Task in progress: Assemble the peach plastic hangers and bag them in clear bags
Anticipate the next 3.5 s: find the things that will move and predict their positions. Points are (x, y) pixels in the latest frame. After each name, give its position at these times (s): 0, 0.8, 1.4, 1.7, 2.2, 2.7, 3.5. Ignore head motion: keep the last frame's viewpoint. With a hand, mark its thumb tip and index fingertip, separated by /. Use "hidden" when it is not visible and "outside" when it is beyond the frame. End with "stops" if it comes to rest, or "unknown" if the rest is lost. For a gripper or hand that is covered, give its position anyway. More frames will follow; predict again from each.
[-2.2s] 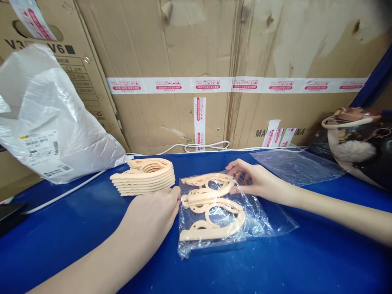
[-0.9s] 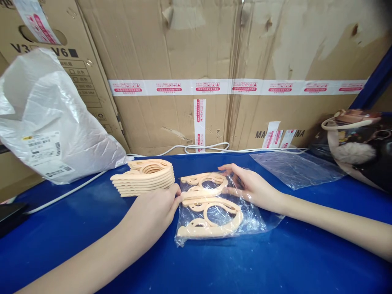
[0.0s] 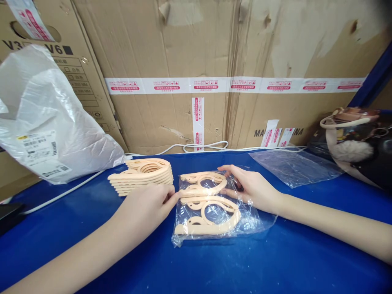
peach folding hanger: (143, 169) hidden hidden hidden hidden (145, 168) (212, 184)
left hand: (180, 191)/(168, 208) (185, 174)/(189, 179) (185, 174)/(189, 178) (184, 176)/(188, 177) (181, 161)/(186, 158) (137, 175)/(147, 154) (201, 203)/(209, 154)
right hand: (221, 191)/(219, 172) (225, 189)/(221, 170) (226, 190)/(219, 167) (237, 200)/(223, 166) (260, 226)/(235, 173) (275, 240)/(239, 180) (246, 179)/(233, 172)

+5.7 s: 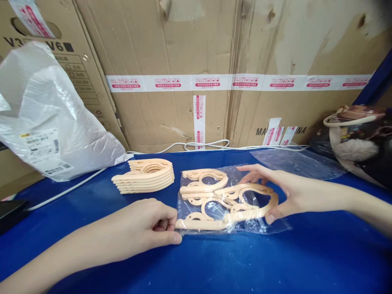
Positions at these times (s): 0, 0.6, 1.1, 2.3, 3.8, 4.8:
clear plastic bag with peach hangers: (224, 202) (224, 201) (221, 201) (220, 202) (237, 204) (228, 203)
peach folding hanger: (246, 203) (218, 209) (212, 211) (212, 215) stops
peach folding hanger: (145, 168) (145, 168) (145, 168) (145, 168) (244, 198) (254, 184)
left hand: (183, 237)/(160, 240) (185, 230)/(167, 239) (188, 228)/(169, 238) (150, 163)/(143, 172) (254, 229)/(240, 177) (209, 207)/(210, 186)
right hand: (265, 223)/(235, 177) (249, 214)/(230, 174) (243, 213)/(224, 185) (247, 211)/(230, 181) (254, 227)/(243, 172) (267, 197)/(253, 159)

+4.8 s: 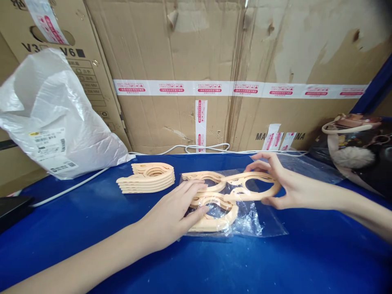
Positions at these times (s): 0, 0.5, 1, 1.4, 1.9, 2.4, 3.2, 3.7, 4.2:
clear plastic bag with peach hangers: (227, 205) (225, 204) (224, 204) (224, 205) (224, 204) (227, 203) (206, 189) (202, 189) (206, 186)
peach folding hanger: (251, 187) (226, 193) (215, 192) (208, 191) (207, 190) (200, 189) hidden hidden hidden
left hand: (208, 208)/(210, 188) (208, 209)/(216, 190) (208, 210)/(218, 190) (209, 209)/(214, 184) (212, 212)/(219, 186) (254, 245)/(248, 204) (231, 216)/(226, 218) (207, 222)/(216, 213) (214, 216)/(221, 203)
right hand: (264, 200)/(251, 163) (242, 206)/(234, 167) (239, 197)/(228, 166) (232, 193)/(225, 169) (236, 186)/(228, 166) (240, 173)/(237, 175) (213, 169)/(214, 170) (215, 164)/(215, 165) (210, 178)/(221, 177)

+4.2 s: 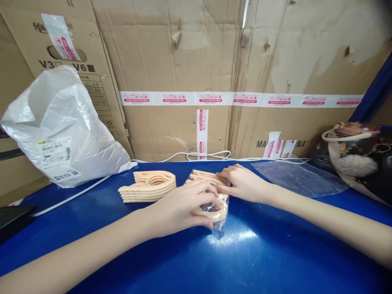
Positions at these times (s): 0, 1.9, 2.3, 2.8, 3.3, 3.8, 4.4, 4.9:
clear plastic bag with peach hangers: (208, 196) (208, 170) stops
clear plastic bag: (300, 178) (262, 233) (244, 237) (250, 238) (239, 239) (244, 243) (249, 247) (241, 243)
left hand: (217, 228)/(224, 214) (231, 265)/(232, 223) (199, 231)/(211, 209) (201, 287)/(211, 202) (202, 276)/(199, 191) outside/(211, 198) outside/(218, 203) (217, 281)/(212, 198)

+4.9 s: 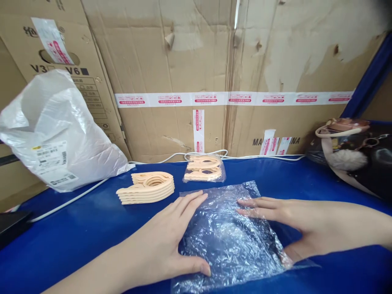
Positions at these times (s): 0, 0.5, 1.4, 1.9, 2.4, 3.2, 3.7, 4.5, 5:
peach folding hanger: (147, 181) (147, 181) (148, 182) (197, 196) (214, 213) (234, 221) (274, 193) (231, 205) (209, 205)
left hand: (212, 275)/(208, 196) (164, 186)/(165, 156) (151, 182)/(153, 166) (193, 217)/(197, 171) (210, 241)/(208, 188) (222, 258)/(207, 189) (211, 289)/(213, 203) outside/(240, 256) outside/(244, 254)
right hand: (286, 266)/(239, 211) (284, 267)/(241, 214) (261, 203)/(248, 200) (241, 201)/(233, 197) (234, 207)/(234, 218) (246, 249)/(229, 188) (285, 198)/(260, 173) (248, 209)/(235, 182) (230, 209)/(225, 186)

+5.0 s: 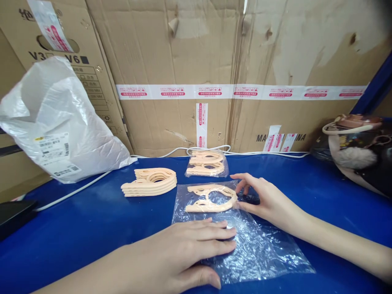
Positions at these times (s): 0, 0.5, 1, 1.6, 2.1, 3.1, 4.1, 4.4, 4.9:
peach folding hanger: (213, 198) (205, 199) (206, 198) (203, 198) (204, 197) (208, 195) stops
peach folding hanger: (150, 177) (150, 177) (150, 177) (150, 177) (150, 177) (153, 177) (226, 216) (225, 214) (255, 192)
left hand: outside/(250, 247) outside/(248, 250) (216, 289)/(234, 239) (221, 287)/(230, 231) (218, 286)/(229, 233) (149, 182)/(155, 162) (218, 246)/(225, 188) (213, 237)/(217, 185) (214, 257)/(208, 178)
right hand: (234, 203)/(229, 180) (240, 199)/(232, 183) (239, 197)/(236, 183) (237, 205)/(229, 184) (239, 207)/(228, 185) (241, 192)/(237, 184) (245, 214)/(227, 211) (246, 216)/(230, 204) (268, 218)/(248, 166)

